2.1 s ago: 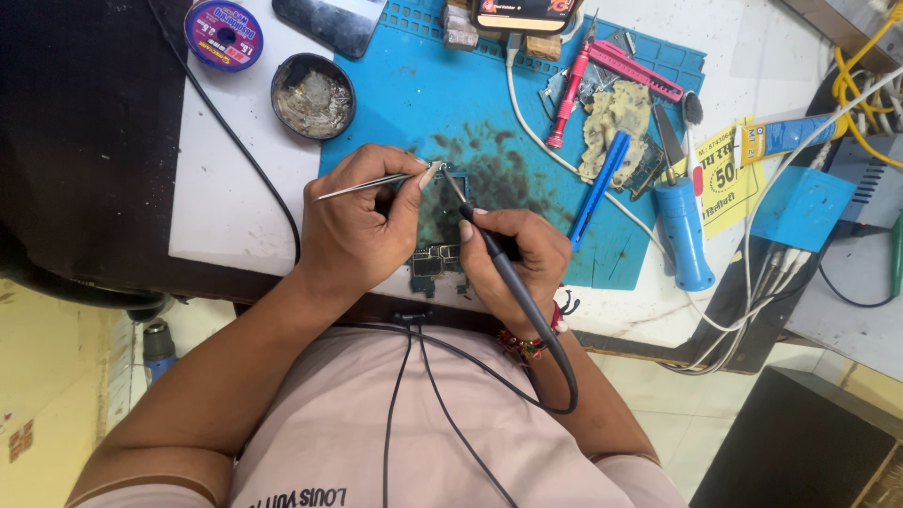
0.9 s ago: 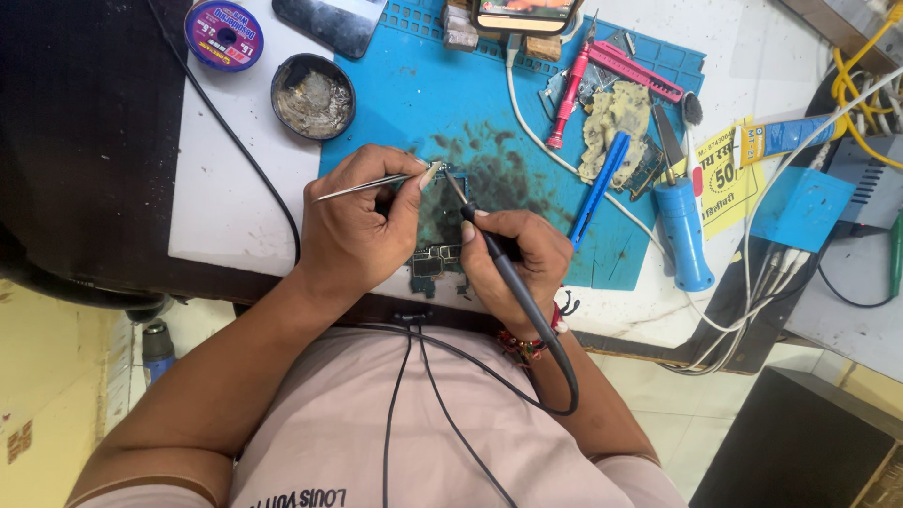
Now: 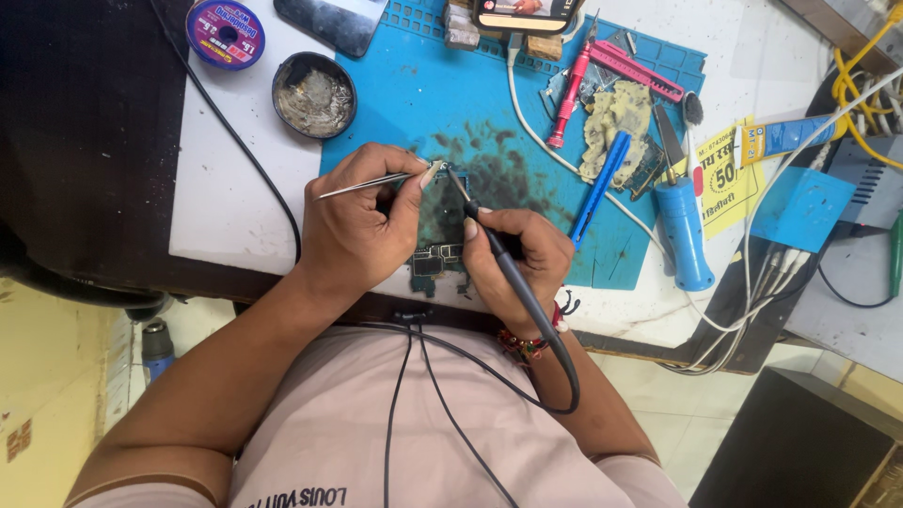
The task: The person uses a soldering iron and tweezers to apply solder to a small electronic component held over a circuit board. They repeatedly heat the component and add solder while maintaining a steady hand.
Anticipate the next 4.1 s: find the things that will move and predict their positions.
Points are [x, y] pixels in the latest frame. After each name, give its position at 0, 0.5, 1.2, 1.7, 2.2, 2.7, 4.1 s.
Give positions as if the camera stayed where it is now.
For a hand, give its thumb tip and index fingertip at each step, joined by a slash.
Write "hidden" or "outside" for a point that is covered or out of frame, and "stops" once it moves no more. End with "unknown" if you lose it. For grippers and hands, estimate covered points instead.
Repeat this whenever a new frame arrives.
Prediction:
right hand: [471, 222]/[486, 216] [469, 221]/[484, 214] [470, 222]/[483, 216] [469, 221]/[483, 214] [470, 222]/[484, 215] [464, 210]/[490, 181] [472, 216]/[486, 209]

